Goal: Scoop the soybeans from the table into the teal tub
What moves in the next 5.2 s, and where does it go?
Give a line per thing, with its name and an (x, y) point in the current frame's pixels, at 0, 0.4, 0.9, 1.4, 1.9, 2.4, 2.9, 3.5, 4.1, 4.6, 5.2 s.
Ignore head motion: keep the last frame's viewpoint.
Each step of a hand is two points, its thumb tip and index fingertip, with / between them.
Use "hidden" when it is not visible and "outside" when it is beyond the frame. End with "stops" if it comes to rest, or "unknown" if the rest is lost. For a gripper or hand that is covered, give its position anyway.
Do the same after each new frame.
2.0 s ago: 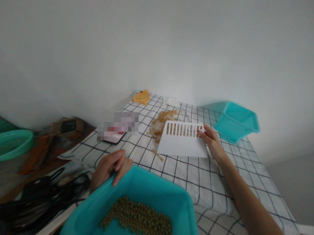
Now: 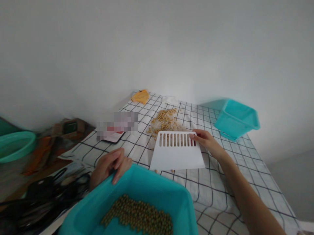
white slotted plastic scraper: (178, 151) (177, 151) (185, 142) (194, 117) (195, 125) (179, 142) (183, 133) (173, 142) (175, 141) (170, 148) (176, 151)
right hand: (189, 135)/(193, 142) (190, 134)/(193, 142) (200, 125)/(201, 133) (205, 126)/(204, 123) (198, 134)/(198, 132) (185, 155)/(188, 154) (186, 147)/(192, 147) (183, 152)/(177, 138) (188, 138)/(186, 143) (184, 143)/(186, 150) (189, 144)/(192, 150)

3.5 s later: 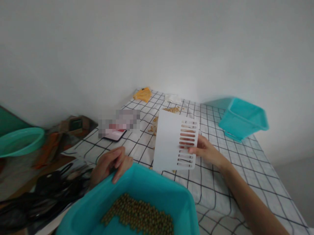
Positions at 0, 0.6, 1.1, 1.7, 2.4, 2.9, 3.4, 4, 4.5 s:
white slotted plastic scraper: (175, 142) (177, 140) (171, 148) (178, 151) (183, 144) (177, 153) (182, 146) (190, 134) (190, 133)
right hand: (185, 152)/(179, 137) (191, 137)/(189, 143) (187, 143)/(189, 150) (192, 144)/(195, 150) (201, 137)/(202, 142) (190, 145)/(192, 151) (200, 137)/(200, 141) (206, 124)/(204, 128) (208, 122)/(204, 127)

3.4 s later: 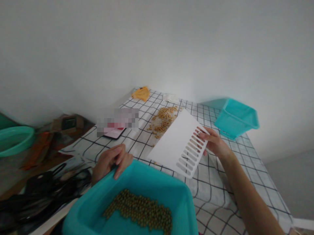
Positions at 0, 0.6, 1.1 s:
white slotted plastic scraper: (180, 144) (187, 133) (187, 132)
right hand: (197, 135)/(197, 139) (203, 123)/(201, 126) (204, 121)/(200, 125)

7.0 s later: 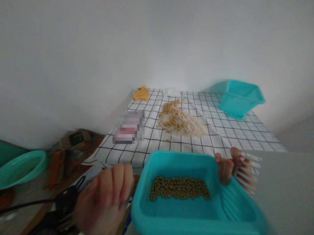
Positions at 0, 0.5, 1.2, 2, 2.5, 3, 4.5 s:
white slotted plastic scraper: hidden (254, 175) (203, 128) (197, 133) (195, 121) (193, 123) (192, 122)
teal tub holding soybeans: hidden (176, 190) (175, 184) (176, 179) (175, 180) (175, 181) (177, 186)
left hand: (111, 177)/(126, 204) (139, 154)/(143, 179) (142, 149)/(144, 177) (142, 150)/(144, 176) (139, 146)/(143, 175) (138, 147)/(144, 174) (141, 146)/(144, 175)

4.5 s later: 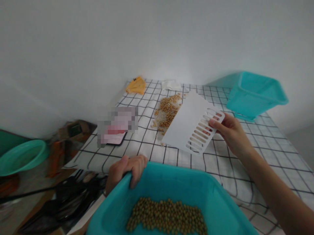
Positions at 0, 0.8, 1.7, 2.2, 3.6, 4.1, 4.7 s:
white slotted plastic scraper: (193, 124) (192, 123) (193, 123) (189, 127) (212, 110) (211, 110) (205, 112)
left hand: (127, 155)/(130, 190) (127, 155)/(130, 191) (125, 156)/(129, 192) (127, 156)/(130, 190) (123, 162)/(132, 196) (115, 166)/(126, 198) (120, 169)/(131, 199)
right hand: (208, 121)/(208, 120) (208, 121)/(206, 118) (209, 120)/(207, 118) (205, 123)/(204, 121) (228, 110)/(227, 111) (226, 110)/(227, 109) (223, 112)/(224, 112)

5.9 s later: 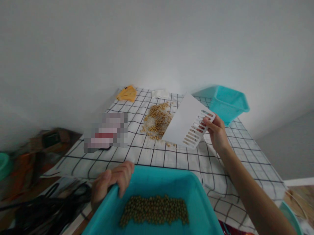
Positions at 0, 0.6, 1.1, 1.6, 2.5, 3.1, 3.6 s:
white slotted plastic scraper: (188, 123) (187, 124) (186, 124) (185, 124) (185, 123) (183, 127) (182, 128)
right hand: (203, 119)/(204, 119) (201, 120)/(202, 120) (201, 121)/(202, 121) (200, 121)/(201, 121) (200, 121)/(201, 121) (198, 122)/(198, 124) (197, 125)/(197, 126)

